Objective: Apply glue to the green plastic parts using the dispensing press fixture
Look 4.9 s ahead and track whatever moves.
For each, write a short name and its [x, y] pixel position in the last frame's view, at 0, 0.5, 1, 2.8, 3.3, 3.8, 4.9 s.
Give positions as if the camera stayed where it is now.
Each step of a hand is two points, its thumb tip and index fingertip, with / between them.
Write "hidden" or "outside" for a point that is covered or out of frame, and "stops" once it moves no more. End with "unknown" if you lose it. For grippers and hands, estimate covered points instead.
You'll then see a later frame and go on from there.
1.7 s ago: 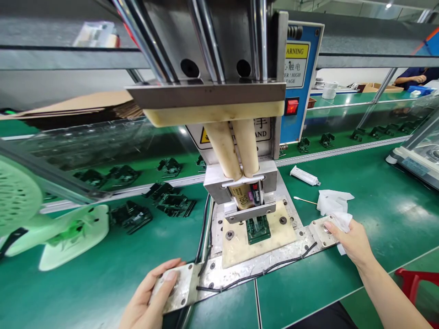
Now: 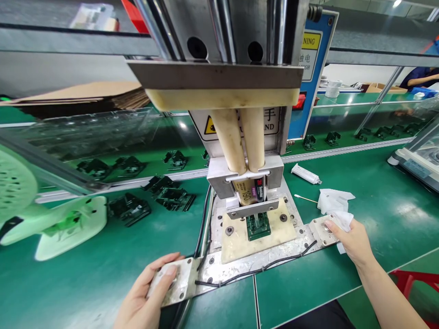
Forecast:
green plastic part: [206, 156] [206, 156] [206, 156] hidden hidden [190, 218] [258, 221]
white wiping cloth: [344, 227] [345, 225] [353, 222] [345, 225] [342, 224] stops
right hand: [325, 219]/[326, 218] [326, 221]/[328, 217] [334, 219]/[339, 214] [328, 221]/[332, 223] [326, 220]/[327, 222] [327, 218]/[328, 217] [327, 217]/[327, 216]

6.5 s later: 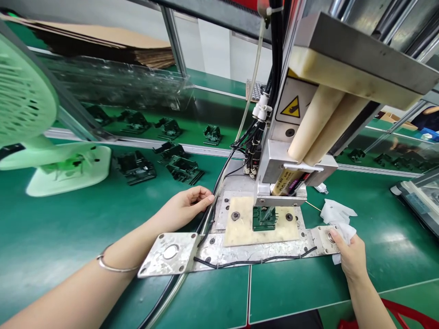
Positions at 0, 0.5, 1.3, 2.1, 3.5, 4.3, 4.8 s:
green plastic part: [264, 218] [264, 218] [264, 218] [264, 218] [264, 218] [261, 262] [272, 310]
white wiping cloth: [345, 236] [345, 236] [345, 236] [345, 236] [351, 235] [355, 238] outside
left hand: [218, 196]/[212, 201] [218, 197]/[212, 202] [219, 197]/[212, 202] [222, 198]/[213, 201] [249, 220]/[241, 187] [263, 276]/[260, 241] outside/[259, 292]
right hand: [329, 229]/[330, 226] [329, 229]/[330, 226] [329, 229]/[330, 226] [330, 229]/[332, 227] [335, 229]/[338, 228] [336, 232]/[345, 232] outside

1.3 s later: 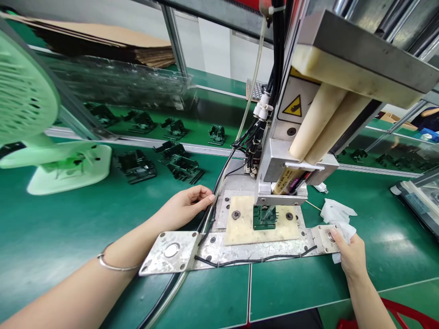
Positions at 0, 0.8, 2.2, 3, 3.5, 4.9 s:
green plastic part: [264, 217] [264, 217] [264, 217] [261, 261] [273, 308] [261, 302]
white wiping cloth: [345, 235] [345, 235] [351, 234] [355, 237] outside [366, 244]
left hand: [220, 196]/[212, 201] [223, 197]/[213, 200] [249, 219]/[241, 186] [264, 274]/[260, 240] outside/[260, 289] outside/[253, 252]
right hand: [329, 228]/[330, 226] [330, 228]/[331, 226] [335, 228]/[337, 227] [336, 231]/[345, 231] outside [356, 237]/[358, 244]

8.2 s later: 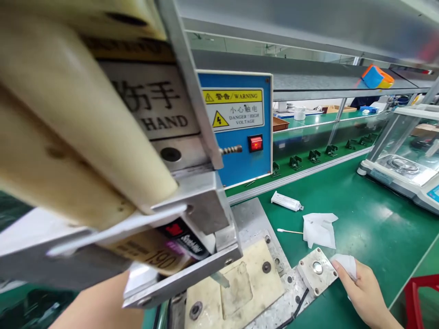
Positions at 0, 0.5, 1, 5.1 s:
green plastic part: hidden hidden outside [271, 248]
white wiping cloth: [345, 266] [344, 265] [349, 266] [348, 248]
right hand: [333, 262]/[332, 275] [332, 261]/[332, 275] [336, 262]/[331, 262] [332, 246]/[337, 239]

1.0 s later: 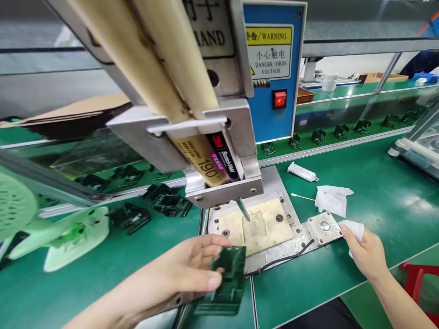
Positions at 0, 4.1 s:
green plastic part: [225, 279] [282, 209]
white wiping cloth: [353, 231] [355, 217]
right hand: [341, 226]/[335, 227] [339, 213]/[346, 210]

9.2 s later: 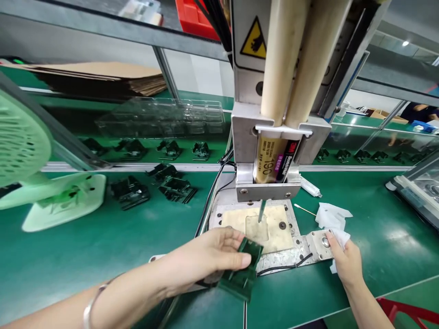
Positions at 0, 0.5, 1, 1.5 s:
right hand: [325, 233]/[324, 236] [326, 232]/[324, 234] [325, 236]/[326, 237] [326, 237]/[331, 242]

